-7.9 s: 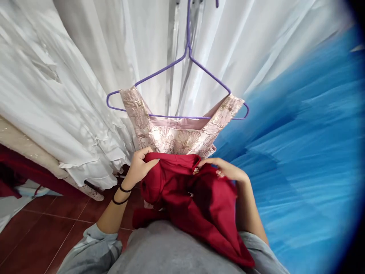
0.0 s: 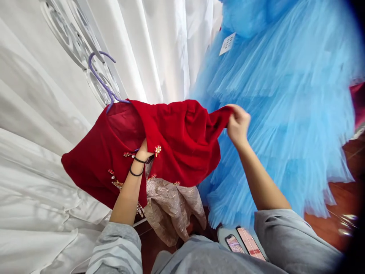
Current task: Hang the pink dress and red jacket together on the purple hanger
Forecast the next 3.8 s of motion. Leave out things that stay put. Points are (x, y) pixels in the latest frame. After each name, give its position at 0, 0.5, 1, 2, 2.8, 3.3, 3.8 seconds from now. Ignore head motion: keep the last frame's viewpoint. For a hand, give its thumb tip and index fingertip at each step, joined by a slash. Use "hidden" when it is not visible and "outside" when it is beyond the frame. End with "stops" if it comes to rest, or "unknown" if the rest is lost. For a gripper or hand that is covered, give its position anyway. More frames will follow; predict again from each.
red velvet jacket: (151, 141) (147, 144) (143, 148) (129, 163) (143, 163) (142, 160) (144, 158)
pink brocade dress: hidden hidden (166, 201) (161, 216) stops
right hand: (223, 117)/(216, 114) (203, 142)/(201, 139) (196, 127)/(195, 132) (137, 157)/(134, 138) (137, 194)/(136, 183) (185, 175)/(184, 180) (185, 175)/(187, 177)

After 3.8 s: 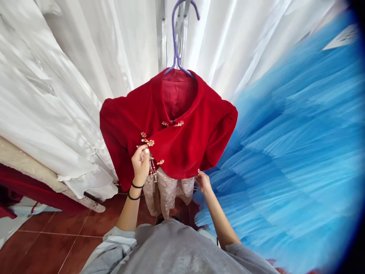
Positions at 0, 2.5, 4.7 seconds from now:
red velvet jacket: (171, 135) (173, 215) (173, 215)
pink brocade dress: (168, 190) (168, 190) (153, 181)
left hand: (146, 150)/(148, 149) (113, 123)/(95, 103) unknown
right hand: (199, 169)/(199, 171) (182, 181)/(186, 185) (194, 157)/(191, 152)

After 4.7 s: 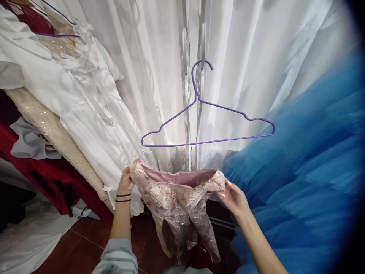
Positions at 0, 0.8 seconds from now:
pink brocade dress: (178, 204) (206, 184)
right hand: (222, 183)/(219, 177) (268, 149)/(268, 142)

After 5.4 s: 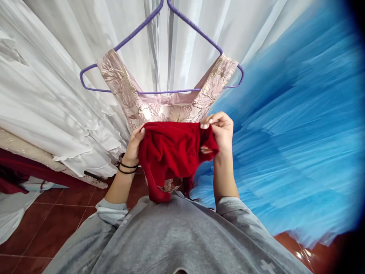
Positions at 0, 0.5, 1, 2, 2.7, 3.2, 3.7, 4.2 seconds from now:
red velvet jacket: (174, 152) (139, 152) (148, 141) (101, 174) (44, 202) (53, 84) (129, 107) (132, 112)
right hand: (207, 120)/(210, 123) (175, 144)/(179, 157) (158, 144)/(154, 131) (105, 146)/(103, 133) (60, 154)/(55, 156) outside outside/(133, 14) (141, 20)/(133, 20)

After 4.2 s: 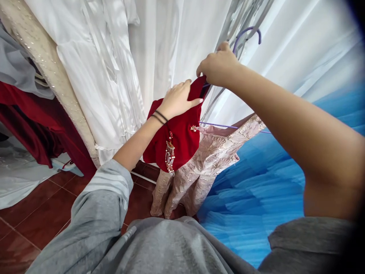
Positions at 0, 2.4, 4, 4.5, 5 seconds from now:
red velvet jacket: (177, 129) (187, 124) (213, 115) (214, 116) (205, 118)
pink brocade dress: (205, 161) (205, 161) hidden hidden (190, 182)
purple hanger: (234, 52) (229, 72) hidden hidden (233, 72)
left hand: (196, 102)/(191, 88) (209, 95)/(199, 95) unknown

